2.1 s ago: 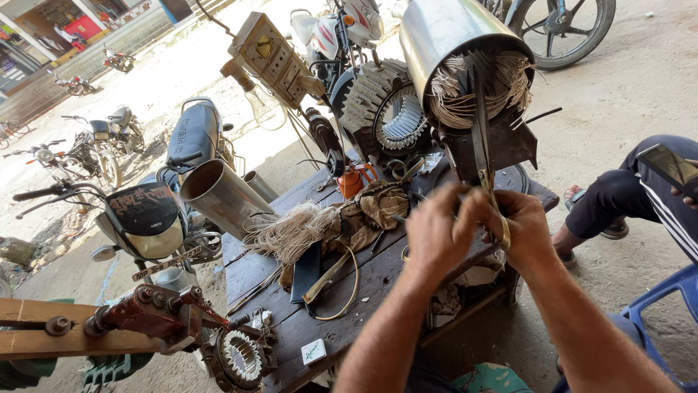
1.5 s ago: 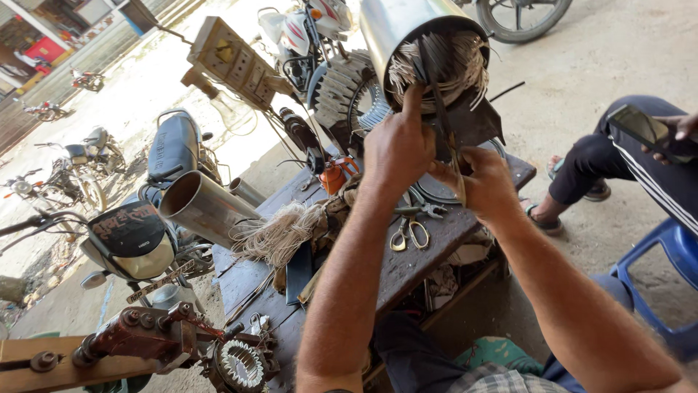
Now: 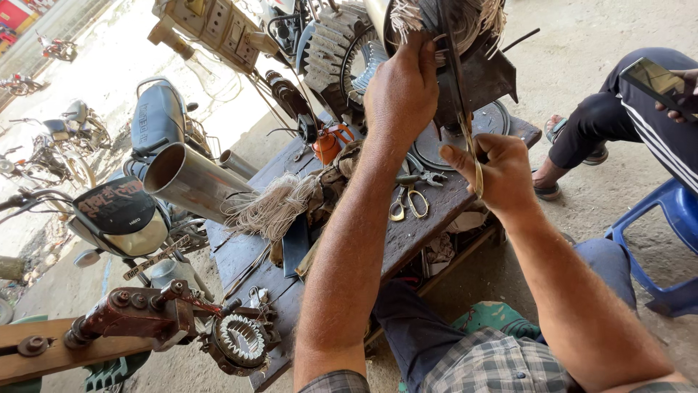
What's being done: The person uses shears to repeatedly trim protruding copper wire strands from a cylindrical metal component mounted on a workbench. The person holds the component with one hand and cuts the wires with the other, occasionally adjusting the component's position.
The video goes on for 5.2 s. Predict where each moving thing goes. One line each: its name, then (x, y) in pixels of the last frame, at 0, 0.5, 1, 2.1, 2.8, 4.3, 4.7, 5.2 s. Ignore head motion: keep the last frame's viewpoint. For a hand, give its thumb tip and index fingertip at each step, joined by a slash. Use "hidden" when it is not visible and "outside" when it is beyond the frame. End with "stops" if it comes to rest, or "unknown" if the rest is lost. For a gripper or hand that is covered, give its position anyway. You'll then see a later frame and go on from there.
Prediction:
large brass-handled shears: (462, 112) (462, 98) (460, 94) (458, 116) (452, 111) (457, 141) (510, 139) (473, 173)
steel cylindrical motor stator with wire windings: (436, 20) (439, 22) (440, 22) outside outside outside outside (422, 2)
left hand: (429, 44)/(422, 44) (430, 41)/(430, 35) (433, 50)/(433, 43) (431, 55)/(432, 41) (413, 73)/(415, 66) (424, 76)/(411, 24) (421, 105)/(400, 51) (410, 91)/(411, 57)
right hand: (441, 152)/(472, 174) (445, 134)/(465, 154) (438, 130)/(460, 149) (444, 160)/(470, 178) (441, 151)/(465, 171) (449, 177)/(471, 191) (503, 177)/(522, 183) (474, 214)/(473, 219)

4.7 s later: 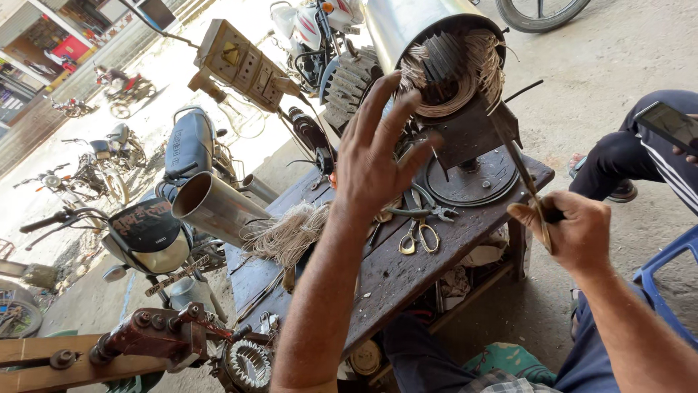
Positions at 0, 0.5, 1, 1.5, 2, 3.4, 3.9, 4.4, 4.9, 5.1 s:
large brass-handled shears: (523, 177) (485, 209) (481, 204) (469, 178) (469, 159) (469, 153) (466, 135) (470, 145) (473, 157) (469, 150)
left hand: (431, 145)/(411, 97) (422, 130)/(423, 100) (420, 116)/(413, 108) (428, 132)/(415, 105) (437, 139)/(403, 102) (491, 199)/(479, 179) (491, 180)/(470, 163) (495, 195)/(466, 176) (498, 210)/(479, 192) (474, 180)/(454, 163)
right hand: (516, 214)/(537, 220) (486, 251)/(486, 255) (479, 243)/(483, 251) (461, 215)/(464, 220) (459, 194)/(464, 194) (450, 184)/(470, 192) (449, 164)/(463, 173) (454, 179)/(469, 189) (454, 193)/(469, 203) (465, 187)/(460, 184)

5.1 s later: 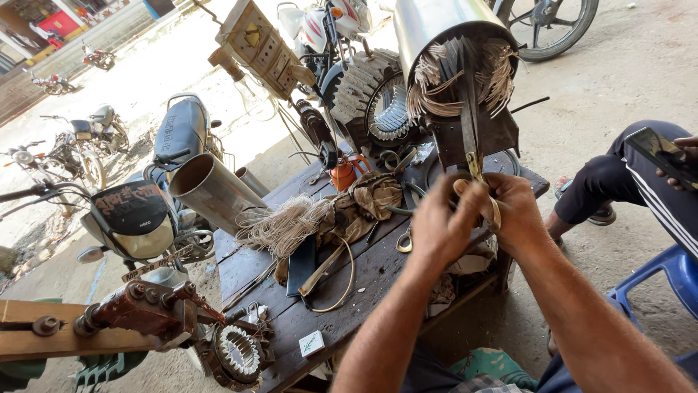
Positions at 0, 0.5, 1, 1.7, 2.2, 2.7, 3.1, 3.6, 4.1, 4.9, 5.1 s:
large brass-handled shears: (473, 155) (473, 157) (470, 138) (476, 133) (479, 159) (480, 163) (475, 175) (457, 161) (525, 179) (478, 217) (471, 216)
left hand: (477, 184)/(457, 168) (440, 127)/(429, 76) (444, 138)/(436, 93) (458, 110)/(453, 101) (458, 104)/(457, 111) (454, 113)/(454, 109) (456, 140)/(449, 112) (441, 125)/(438, 113) (418, 121)/(418, 110) (426, 132)/(431, 108) (424, 133)/(437, 108)
right hand: (467, 190)/(460, 189) (456, 188)/(475, 212) (450, 168)/(469, 181) (455, 166)/(468, 182) (460, 195)/(482, 211) (462, 201)/(486, 218) (461, 216)/(483, 224) (438, 193)/(461, 203) (509, 210)/(526, 219) (475, 256)/(474, 266) (470, 255)/(468, 264)

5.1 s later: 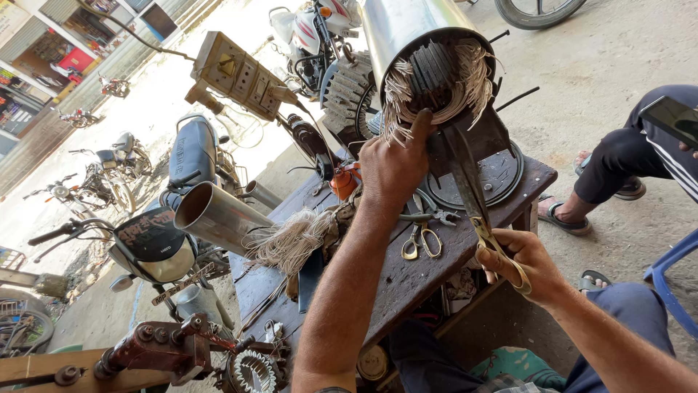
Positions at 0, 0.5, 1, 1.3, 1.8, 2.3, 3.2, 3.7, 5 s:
large brass-handled shears: (478, 213) (477, 216) (457, 188) (459, 178) (459, 161) (455, 153) (458, 154) (463, 160) (475, 172)
left hand: (418, 134)/(426, 107) (428, 133)/(423, 117) (435, 134)/(421, 94) (436, 172)/(404, 139) (462, 216)/(417, 166) (473, 195)/(472, 179) (478, 191)/(471, 174) (489, 205)/(469, 188) (498, 219)/(485, 205)
right hand: (479, 255)/(479, 262) (479, 258)/(477, 263) (444, 222)/(451, 224) (451, 213)/(452, 218) (441, 191)/(455, 186) (432, 178)/(455, 184) (438, 182)/(460, 190) (449, 193)/(468, 192) (457, 208)/(477, 214)

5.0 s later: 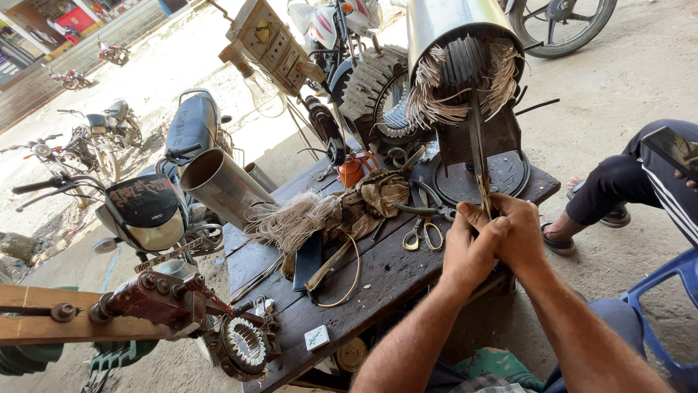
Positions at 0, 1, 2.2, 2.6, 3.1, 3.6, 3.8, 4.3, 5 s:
large brass-handled shears: (482, 175) (479, 177) (480, 173) (481, 164) (477, 145) (488, 187) (480, 173) (487, 185) (480, 202)
steel cylindrical motor stator with wire windings: (464, 52) (464, 52) (464, 52) (464, 52) (464, 53) (463, 53) (463, 54) (468, 59) (477, 79)
left hand: (500, 221)/(486, 209) (505, 231)/(484, 215) (503, 227)/(485, 216) (461, 143)/(447, 82) (452, 144)/(448, 98) (458, 131)/(454, 104) (455, 130)/(453, 104) (463, 131)/(458, 114) (457, 118)/(463, 93)
right hand: (461, 207)/(478, 216) (462, 213)/(478, 222) (470, 211)/(477, 217) (471, 195)/(477, 211) (456, 176)/(472, 187) (466, 215)/(486, 231) (460, 205)/(478, 216) (471, 227)/(487, 239) (464, 221)/(497, 222)

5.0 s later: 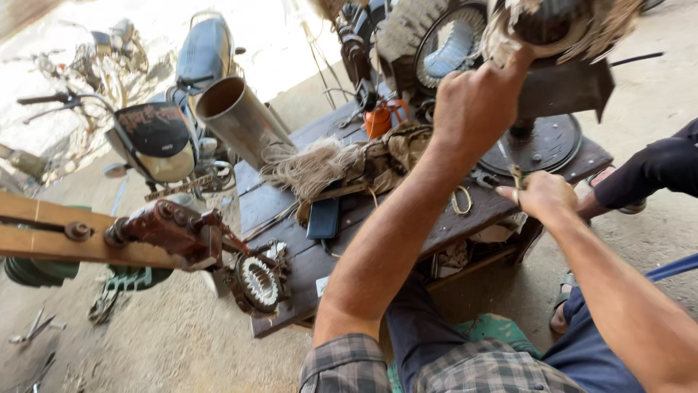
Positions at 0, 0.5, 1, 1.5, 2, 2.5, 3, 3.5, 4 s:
large brass-handled shears: (514, 169) (491, 160) (491, 160) (491, 160) (491, 160) (491, 160) (487, 165) (496, 183) (521, 210)
steel cylindrical motor stator with wire windings: (551, 22) outside outside outside outside outside outside outside outside
left hand: (511, 70)/(526, 40) (502, 91)/(505, 65) (491, 91)/(494, 72) (467, 78)/(472, 60) (460, 113)/(417, 63) (437, 88)/(421, 60) (513, 43)/outside (538, 11)/outside (539, 14)/outside
right hand: (489, 188)/(522, 194) (594, 122)/(654, 104) (554, 55)/outside (598, 51)/(634, 11) outside (485, 210)/(498, 204) (466, 193)/(478, 181) (491, 209)/(508, 199) (494, 234)/(513, 247)

